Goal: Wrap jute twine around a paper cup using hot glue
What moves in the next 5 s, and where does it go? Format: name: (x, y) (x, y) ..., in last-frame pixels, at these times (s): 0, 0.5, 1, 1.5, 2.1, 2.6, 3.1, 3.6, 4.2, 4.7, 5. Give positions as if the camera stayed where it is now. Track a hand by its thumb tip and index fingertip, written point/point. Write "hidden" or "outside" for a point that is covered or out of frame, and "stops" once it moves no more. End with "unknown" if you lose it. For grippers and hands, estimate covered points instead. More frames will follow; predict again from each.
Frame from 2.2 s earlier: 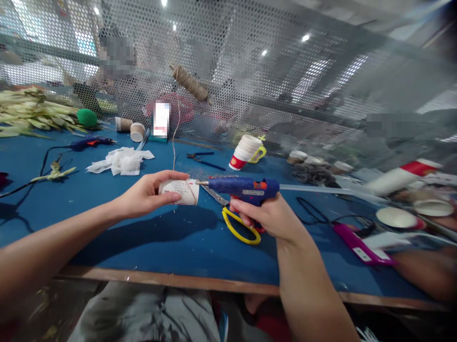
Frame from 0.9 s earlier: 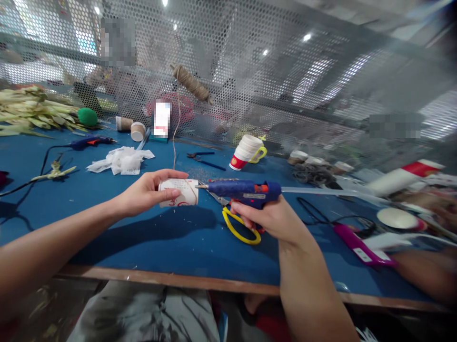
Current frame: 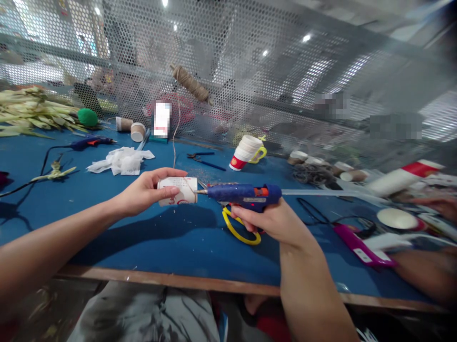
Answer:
white printed paper cup: (179, 190) (181, 194) (178, 192) (181, 193) (181, 194) (181, 194) (189, 209) (186, 207) stops
blue hot glue gun: (248, 196) (250, 192) (249, 196) (251, 192) (255, 170) (229, 175) (231, 179) stops
jute twine strand: (174, 150) (175, 150) (174, 150) (174, 149) (174, 149) (172, 148) (176, 160) (192, 162) (188, 163) (190, 158) (196, 154)
left hand: (181, 191)/(186, 176) (185, 197)/(189, 181) (182, 188)/(185, 178) (184, 196)/(188, 180) (183, 198)/(188, 181) (183, 198)/(189, 182) (186, 222)/(198, 204) (189, 209)/(194, 184) (188, 213)/(195, 187) (189, 215)/(196, 191) (188, 215)/(196, 192)
right hand: (230, 208)/(234, 213) (232, 202)/(236, 210) (231, 209)/(235, 215) (232, 202)/(237, 211) (240, 177)/(243, 182) (226, 176)/(231, 184) (193, 179)/(181, 195) (211, 171)/(211, 177) (204, 173)/(205, 177) (203, 176)/(203, 179) (202, 177)/(203, 181)

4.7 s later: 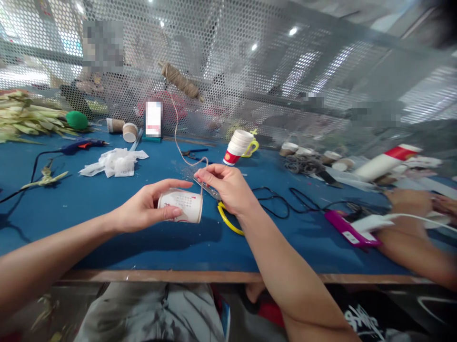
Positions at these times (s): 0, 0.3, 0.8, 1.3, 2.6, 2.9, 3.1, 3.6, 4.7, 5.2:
white printed paper cup: (181, 206) (180, 206) (180, 206) (180, 205) (180, 204) (180, 204) (178, 197) (169, 186) (181, 189) (175, 186)
jute twine strand: (182, 156) (188, 151) (182, 156) (177, 156) (173, 156) (173, 155) (170, 150) (169, 145) (166, 145) (167, 142)
left hand: (183, 211)/(190, 187) (182, 211)/(190, 189) (182, 213)/(190, 191) (180, 213)/(189, 191) (180, 210)/(189, 190) (180, 210)/(189, 189) (179, 203)/(187, 181) (169, 177)/(171, 168) (176, 203)/(183, 180) (179, 185)/(178, 167)
right hand: (196, 172)/(196, 176) (195, 174)/(196, 178) (193, 177)/(195, 181) (191, 179)/(193, 185) (190, 184)/(192, 186) (190, 183)/(192, 186) (193, 170)/(188, 179) (190, 183)/(191, 183) (203, 170)/(196, 176) (213, 157)/(205, 166)

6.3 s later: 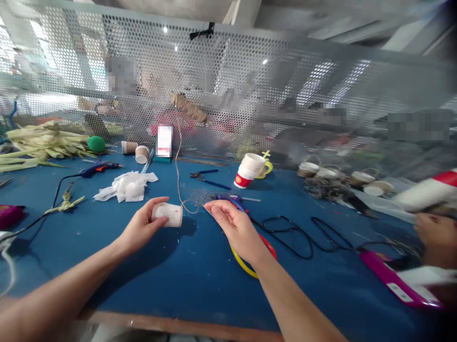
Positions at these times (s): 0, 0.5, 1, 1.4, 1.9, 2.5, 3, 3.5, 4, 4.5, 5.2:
white printed paper cup: (168, 215) (174, 224) (173, 228) (175, 237) (181, 242) (173, 228) (173, 230) (174, 229) (177, 232) (172, 222) (168, 218)
blue hot glue gun: (231, 200) (231, 200) (231, 200) (231, 200) (231, 200) (225, 203) (230, 196) (216, 201) (206, 206) (233, 209) (231, 225)
jute twine strand: (177, 173) (176, 182) (173, 181) (166, 183) (173, 182) (166, 178) (165, 179) (166, 180) (165, 182) (164, 179) (163, 179)
left hand: (169, 217)/(168, 201) (173, 228)/(175, 207) (175, 230)/(179, 212) (177, 245)/(184, 217) (181, 255)/(197, 224) (175, 226)/(178, 215) (169, 223)/(177, 218) (175, 230)/(182, 213) (178, 234)/(188, 222) (172, 223)/(181, 215) (168, 218)/(177, 212)
right hand: (213, 206)/(205, 209) (207, 203)/(203, 210) (186, 209)/(182, 212) (184, 217)/(181, 218) (187, 224)/(182, 219) (231, 196)/(234, 195) (234, 205)/(234, 199) (203, 211)/(199, 215) (197, 215)/(194, 222) (219, 221)/(221, 226) (218, 236)/(220, 235)

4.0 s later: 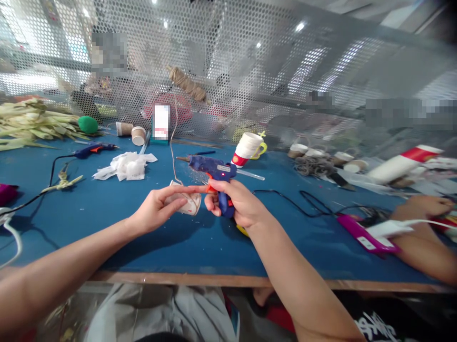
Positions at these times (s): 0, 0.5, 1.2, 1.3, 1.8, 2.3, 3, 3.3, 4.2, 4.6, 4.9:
white printed paper cup: (185, 199) (179, 191) stops
blue hot glue gun: (216, 171) (242, 171) (240, 187) (240, 187) (238, 190) (239, 189) (238, 192) (242, 191) (246, 190) stops
left hand: (186, 200)/(195, 191) (180, 191)/(188, 185) (176, 186)/(183, 182) (176, 186)/(183, 182) (176, 186)/(183, 183) (177, 186)/(184, 182) (177, 187)/(184, 182) (177, 189)/(185, 184) (176, 194)/(186, 188) stops
right hand: (206, 181)/(202, 189) (227, 185)/(228, 190) (226, 199)/(227, 199) (226, 200)/(225, 197) (226, 201)/(229, 203) (226, 200)/(226, 201) (228, 202)/(228, 203) (229, 201)/(230, 203) (232, 202)/(247, 214) (232, 202)/(245, 211) (232, 200)/(244, 209)

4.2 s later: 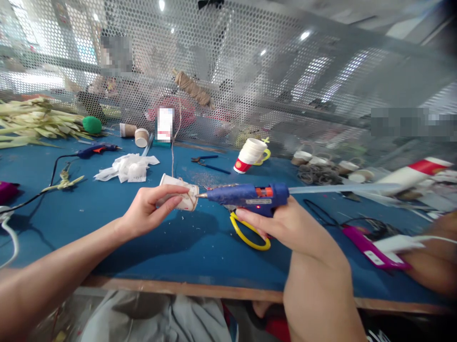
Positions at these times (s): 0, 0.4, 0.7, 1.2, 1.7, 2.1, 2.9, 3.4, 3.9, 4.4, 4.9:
right hand: (236, 210)/(251, 223) (236, 210)/(249, 220) (236, 208)/(248, 218) (237, 205)/(246, 215) (235, 212)/(248, 221) (236, 210)/(252, 224) (237, 211)/(255, 223) (235, 212)/(250, 222) (235, 213)/(246, 220) (236, 208)/(245, 215) (234, 215)/(238, 216)

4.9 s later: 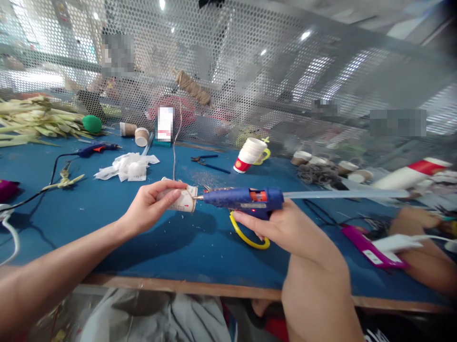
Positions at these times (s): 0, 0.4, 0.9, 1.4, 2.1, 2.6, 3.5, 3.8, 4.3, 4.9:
white printed paper cup: (179, 195) (179, 194) (180, 193) (179, 192) (186, 205) (185, 205) (184, 205) (183, 204) (182, 203) (186, 205)
blue hot glue gun: (247, 200) (249, 193) (247, 170) (228, 177) hidden hidden (227, 176) (227, 176) (227, 176) hidden
jute twine strand: (174, 152) (174, 151) (174, 150) (170, 148) (183, 161) (184, 160) (185, 162) (186, 161) (183, 161) (195, 155)
left hand: (180, 191)/(186, 189) (179, 196)/(188, 191) (178, 198)/(189, 193) (178, 199)/(189, 193) (185, 206)/(195, 200) (185, 204)/(193, 199) (183, 207)/(191, 200) (182, 206)/(190, 198) (181, 208)/(191, 200) (182, 216)/(195, 211)
right hand: (233, 213)/(238, 215) (234, 207)/(246, 217) (236, 178)/(240, 183) (224, 177)/(229, 182) (198, 179)/(200, 181) (202, 176)/(205, 179) (198, 179)/(201, 184) (197, 181)/(199, 187) (195, 184)/(197, 188) (199, 182)/(201, 187)

